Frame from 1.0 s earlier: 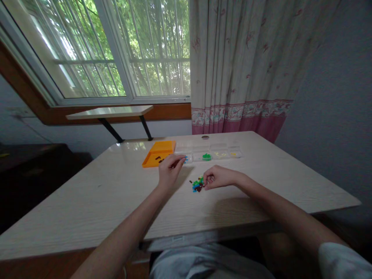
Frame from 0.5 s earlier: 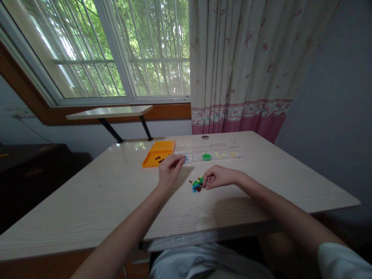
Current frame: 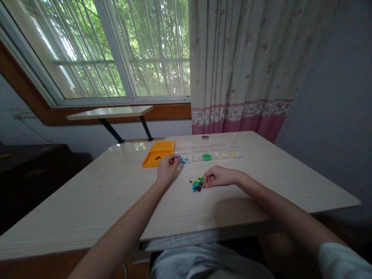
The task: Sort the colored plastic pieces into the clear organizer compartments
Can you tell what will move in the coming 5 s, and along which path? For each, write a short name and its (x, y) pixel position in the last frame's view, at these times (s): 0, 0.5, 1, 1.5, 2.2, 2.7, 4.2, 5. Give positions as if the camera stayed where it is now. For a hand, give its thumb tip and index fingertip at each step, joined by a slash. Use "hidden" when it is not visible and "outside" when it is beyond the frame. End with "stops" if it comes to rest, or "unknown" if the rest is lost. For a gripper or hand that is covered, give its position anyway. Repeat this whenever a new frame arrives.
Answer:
long brown plastic piece: (204, 187) (201, 167) (198, 168) (197, 170) (187, 156) (188, 157) hidden hidden
small green plastic piece: hidden hidden hidden hidden hidden (204, 176) (199, 169) (199, 170)
left hand: (180, 159)/(179, 158) (190, 166)/(191, 164) (196, 171)/(197, 170) (196, 172)/(197, 171) (185, 159)/(186, 158) (185, 160)/(186, 159) (197, 171)/(197, 171) (196, 172)/(198, 170)
right hand: (207, 189)/(205, 188) (202, 168)/(203, 169) (200, 169)/(201, 170) (199, 171)/(199, 172) (207, 178)/(203, 178) (208, 177)/(204, 177) (200, 171)/(200, 170) (202, 171)/(201, 170)

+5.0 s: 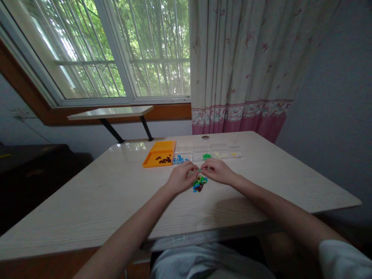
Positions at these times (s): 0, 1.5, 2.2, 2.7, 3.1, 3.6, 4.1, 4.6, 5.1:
small green plastic piece: (199, 170) (212, 153) hidden hidden hidden hidden hidden hidden hidden
long brown plastic piece: hidden (194, 178) (198, 174) (199, 173) (195, 168) (190, 159) (177, 154) hidden hidden
small green plastic piece: hidden hidden hidden hidden hidden hidden hidden (204, 181) (199, 170)
left hand: (197, 173)/(198, 171) (192, 177)/(193, 178) (196, 177)/(195, 177) (196, 175)/(197, 175) (193, 169)/(194, 170) (187, 162)/(188, 162) (177, 156)/(176, 156) (172, 158)/(172, 160) (197, 175)/(196, 174)
right hand: (202, 171)/(201, 170) (214, 156)/(213, 155) (200, 179)/(198, 177) (201, 176)/(199, 175) (204, 177)/(202, 174) (206, 180)/(203, 178) (206, 180)/(203, 179) (204, 180)/(205, 178) (199, 172)/(200, 174)

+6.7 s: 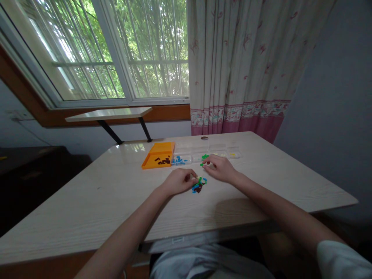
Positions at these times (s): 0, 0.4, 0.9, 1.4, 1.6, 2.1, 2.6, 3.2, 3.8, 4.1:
small green plastic piece: (202, 164) (208, 158) (210, 157) (207, 153) (206, 155) hidden hidden hidden hidden hidden
small blue plastic piece: hidden hidden hidden hidden hidden (195, 182) (197, 178) (197, 172) (187, 159) (187, 158)
left hand: (197, 181)/(196, 179) (196, 180)/(195, 181) (195, 183)/(195, 180) (195, 183)/(195, 181) (195, 181)/(195, 181) (194, 183)/(195, 181) (196, 178)/(196, 178) (196, 174)/(195, 172) (185, 162)/(186, 159) (185, 162)/(185, 159)
right hand: (205, 167)/(203, 165) (209, 160)/(208, 158) (210, 158)/(209, 156) (209, 154)/(209, 152) (208, 158)/(206, 156) (202, 180)/(199, 180) (200, 180)/(198, 179) (199, 175)/(199, 176) (200, 193)/(196, 191) (199, 190)/(197, 189)

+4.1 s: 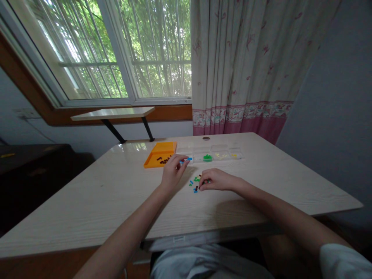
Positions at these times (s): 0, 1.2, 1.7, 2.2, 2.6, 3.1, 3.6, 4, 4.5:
small blue plastic piece: (190, 159) (182, 160) hidden hidden hidden hidden hidden hidden hidden
small brown plastic piece: (200, 188) (200, 175) (199, 172) (200, 173) (197, 169) (188, 159) (187, 158) (165, 156) hidden
small brown plastic piece: hidden hidden hidden hidden hidden hidden (203, 190) (203, 190) (200, 169)
left hand: (188, 162)/(188, 159) (182, 161)/(182, 158) (196, 172)/(197, 171) (198, 173)/(199, 173) (194, 170)/(196, 170) (187, 161)/(187, 160) (185, 161)/(186, 160) (166, 156)/(164, 157) (194, 171)/(193, 169)
right hand: (201, 191)/(199, 189) (200, 174)/(201, 176) (200, 170)/(200, 174) (199, 171)/(199, 175) (199, 173)/(200, 176) (204, 193)/(202, 190) (205, 194)/(203, 190) (206, 193)/(204, 191) (200, 169)/(201, 172)

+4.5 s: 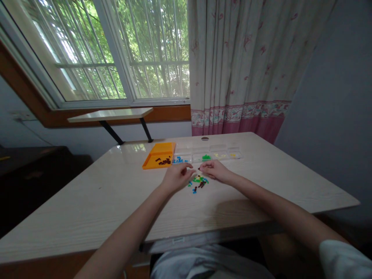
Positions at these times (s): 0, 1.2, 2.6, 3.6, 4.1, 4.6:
small brown plastic piece: (199, 169) (192, 164) (167, 155) hidden hidden hidden
long brown plastic piece: hidden hidden (202, 183) (198, 170) (196, 168) (193, 160)
left hand: (193, 171)/(191, 169) (190, 167)/(191, 166) (167, 156)/(167, 156) (197, 173)/(196, 173) (193, 170)/(193, 170) (190, 164)/(190, 162)
right hand: (199, 169)/(200, 172) (201, 179)/(201, 180) (204, 185)/(203, 185) (201, 171)/(201, 172) (200, 174)/(200, 173) (198, 188)/(195, 188)

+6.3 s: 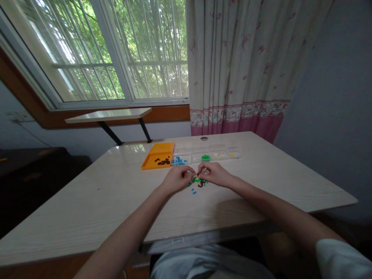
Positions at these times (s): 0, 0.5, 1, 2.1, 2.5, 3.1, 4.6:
small brown plastic piece: (198, 174) (196, 173) (191, 168) (184, 160) (162, 157) hidden hidden
small brown plastic piece: hidden hidden hidden (203, 188) (203, 188) (200, 171) (184, 158)
left hand: (193, 175)/(194, 174) (194, 177)/(195, 176) (190, 171)/(189, 170) (183, 163)/(182, 162) (162, 158)/(161, 158) (194, 174)/(195, 173) (182, 161)/(183, 159)
right hand: (200, 177)/(199, 174) (198, 177)/(199, 175) (199, 179)/(199, 176) (205, 191)/(203, 189) (206, 191)/(205, 190) (200, 172)/(201, 175) (200, 186)/(197, 186)

